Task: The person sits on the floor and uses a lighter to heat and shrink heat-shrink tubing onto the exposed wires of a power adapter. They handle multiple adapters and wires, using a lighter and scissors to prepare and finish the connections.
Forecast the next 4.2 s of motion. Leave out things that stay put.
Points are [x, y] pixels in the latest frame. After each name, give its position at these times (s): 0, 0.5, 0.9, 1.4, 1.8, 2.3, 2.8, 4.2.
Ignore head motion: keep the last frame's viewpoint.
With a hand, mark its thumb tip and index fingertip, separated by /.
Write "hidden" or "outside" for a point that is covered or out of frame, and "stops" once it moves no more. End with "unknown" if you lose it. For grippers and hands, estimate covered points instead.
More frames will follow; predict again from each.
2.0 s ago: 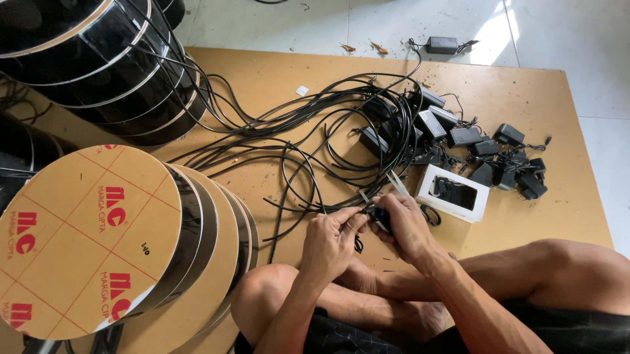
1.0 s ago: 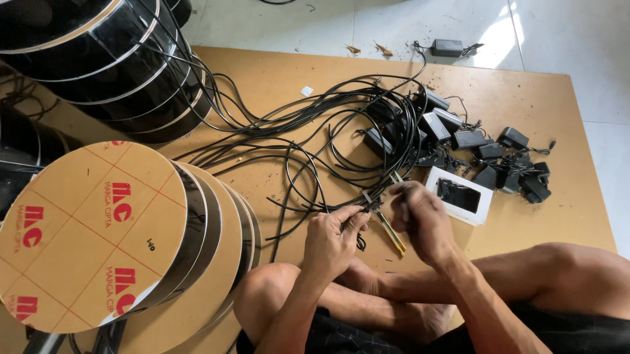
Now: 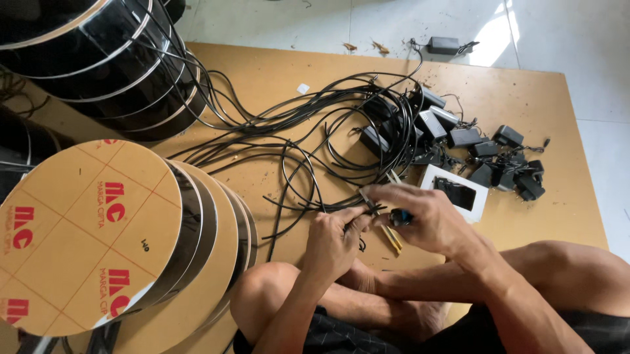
blue and black lighter: [400, 216] [392, 236] [402, 236] [404, 235] [415, 210] [390, 229] stops
left hand: [366, 213]/[371, 216] [371, 216]/[374, 223] [371, 218]/[373, 226] [372, 220]/[373, 231] [372, 219]/[374, 228] [361, 214]/[365, 215] [365, 216]/[370, 215] [350, 206]/[354, 200]
right hand: [372, 226]/[367, 198] [380, 219]/[367, 214] [408, 248]/[376, 217] [394, 230]/[379, 217] [390, 213]/[386, 204] [386, 216]/[387, 202] [369, 210]/[367, 204] [360, 240]/[353, 202]

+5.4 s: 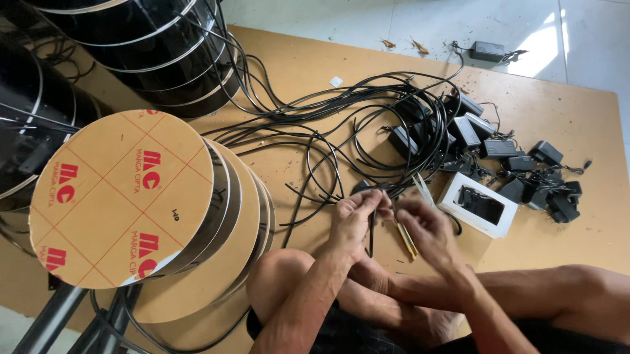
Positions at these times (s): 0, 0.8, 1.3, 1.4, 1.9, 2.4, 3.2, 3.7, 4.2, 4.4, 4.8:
black power adapter: [363, 190] [452, 93] [443, 69] [436, 65] [436, 65] [436, 65] [470, 82] [419, 62] [460, 39] [475, 31] [477, 55]
left hand: [384, 192]/[387, 199] [357, 182]/[359, 172] [369, 181]/[372, 174] [374, 183]/[376, 177] [388, 187]/[390, 182] [395, 194]/[395, 188] [395, 194]/[393, 187] [400, 198]/[398, 190] [401, 201]/[399, 193] [400, 201]/[400, 196] [406, 202]/[403, 196]
right hand: [394, 220]/[392, 202] [485, 41]/[474, 49] [458, 75]/[455, 75] [450, 106]/[440, 106] [424, 139]/[430, 135] [422, 120]/[439, 106] [453, 101]/[459, 92] [471, 2]/outside unknown

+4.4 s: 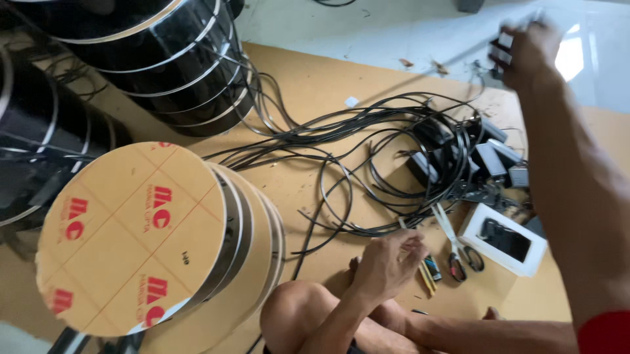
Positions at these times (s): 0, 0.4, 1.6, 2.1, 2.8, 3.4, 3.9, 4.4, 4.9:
bundle of black cables: [458, 162] [458, 162] [482, 125] [489, 116] [485, 117] [434, 117] [427, 121] [441, 128] [445, 124]
black power adapter: [502, 57] [502, 80] stops
large black power adapter with label: [489, 159] [489, 159] [489, 159] [489, 159] [489, 159] [489, 159] [496, 182] [487, 210] [477, 243]
black power adapter: [491, 131] [491, 131] [491, 131] [491, 131] [491, 131] [491, 131] [484, 136] [485, 148] [486, 163]
black power adapter: [505, 153] [505, 153] [505, 153] [505, 153] [505, 153] [505, 153] [509, 143] [516, 152] [526, 165]
black power adapter: [525, 175] [525, 175] [525, 175] [525, 175] [525, 175] [525, 175] [528, 178] [528, 185] [532, 199]
black power adapter: [422, 168] [422, 168] [422, 168] [422, 168] [422, 168] [422, 168] [421, 202] [418, 219] [418, 219]
black power adapter: hidden hidden [437, 119] [437, 119] [437, 119] [439, 125] [426, 168] [444, 233] [444, 233]
left hand: [425, 248]/[424, 239] [431, 248]/[427, 239] [431, 251]/[422, 241] [432, 253]/[422, 244] [436, 175]/[421, 164] [415, 145]/[408, 159] [408, 147]/[405, 158] [421, 155]/[416, 169] [422, 150]/[416, 160]
right hand: [519, 31]/[507, 25] [453, 113]/[455, 109] [442, 138]/[469, 136] [454, 134]/[466, 131] [438, 147]/[444, 143] [435, 148]/[452, 122] [429, 178]/[438, 157] [454, 161]/[470, 157] [418, 213]/[405, 182]

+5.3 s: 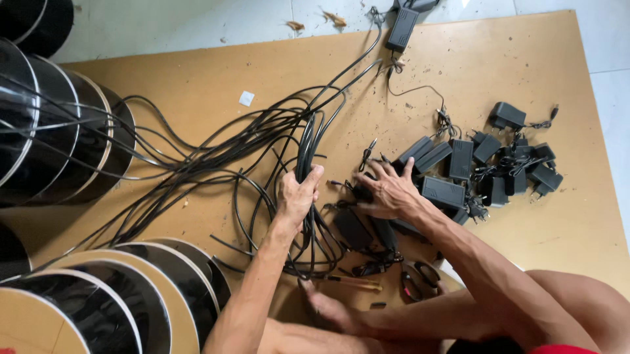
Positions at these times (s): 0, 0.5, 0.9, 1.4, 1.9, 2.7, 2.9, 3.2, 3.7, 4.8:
bundle of black cables: [302, 175] [324, 171] [357, 150] [382, 140] [400, 162] [391, 165] [390, 168] [396, 171] [394, 204] [394, 204]
single black cable: hidden hidden hidden hidden hidden hidden hidden [404, 153] [389, 221] [365, 318]
left hand: [318, 168]/[317, 173] [341, 163]/[339, 166] [369, 213]/[312, 150] [311, 244]/[300, 240] [356, 279]/[340, 239] [348, 248]/[343, 228] [332, 246]/[319, 224] [323, 245]/[307, 217] [395, 274]/[378, 220] [363, 330]/[363, 312]
right hand: [362, 212]/[354, 177] [325, 209]/[327, 172] [331, 160]/[332, 166] [373, 99]/[365, 100] [388, 125]/[395, 130] [385, 133]/[388, 133] [381, 143]/[379, 146] [396, 148]/[394, 146] [417, 199]/[427, 193] [377, 308]/[372, 304]

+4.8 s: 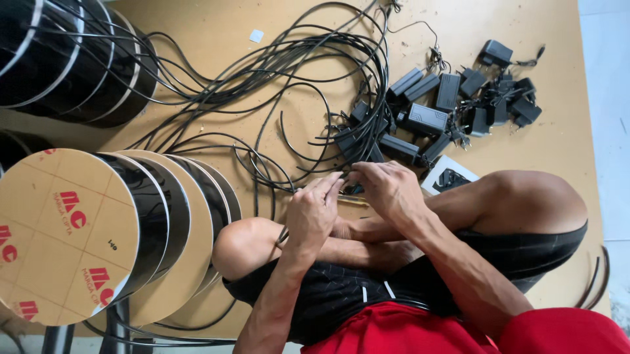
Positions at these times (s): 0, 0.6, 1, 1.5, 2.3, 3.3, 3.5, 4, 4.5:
yellow utility knife: [352, 200] hidden hidden hidden [374, 159] [375, 161] [375, 161] [373, 165] [374, 169]
single black cable: [344, 177] [326, 161] [335, 138] [320, 136] [344, 150] [346, 153] [346, 154] [347, 160] [349, 167]
left hand: [341, 181]/[343, 173] [328, 156]/[336, 148] [335, 141]/[342, 134] [321, 141]/[324, 134] [344, 158]/[347, 148] [347, 161]/[351, 153] [346, 161]/[351, 153] [351, 170]/[350, 160] [351, 175]/[361, 170]
right hand: [355, 172]/[351, 168] [339, 201]/[343, 199] [329, 211]/[342, 197] [382, 190]/[375, 180] [375, 169]/[376, 148] [381, 173]/[382, 152] stops

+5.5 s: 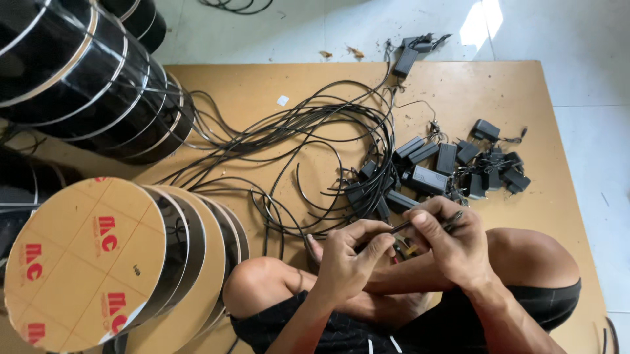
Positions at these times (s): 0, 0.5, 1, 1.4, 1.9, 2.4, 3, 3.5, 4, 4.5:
yellow utility knife: [448, 225] [406, 274] [441, 231] [398, 221] [392, 222] [392, 225] [395, 228] [440, 237] [401, 261] [420, 248]
single black cable: [396, 229] [399, 238] [387, 215] [378, 210] [375, 214] [374, 217] [378, 224] [384, 230] [389, 242] [393, 245]
left hand: [391, 236]/[396, 229] [394, 249]/[399, 243] [381, 225]/[387, 220] [378, 217]/[376, 209] [376, 219]/[375, 213] [373, 220]/[376, 223] [373, 224]/[380, 234] [379, 229]/[386, 233] [380, 245]/[388, 243] [385, 250]/[390, 245]
right hand: [414, 213]/[407, 218] [400, 223]/[405, 234] [414, 235]/[420, 206] [404, 234]/[405, 213] [399, 233]/[399, 213] [400, 231]/[398, 213] [402, 230]/[396, 213] [404, 231]/[403, 208] [399, 227]/[392, 230] [402, 219]/[410, 242]

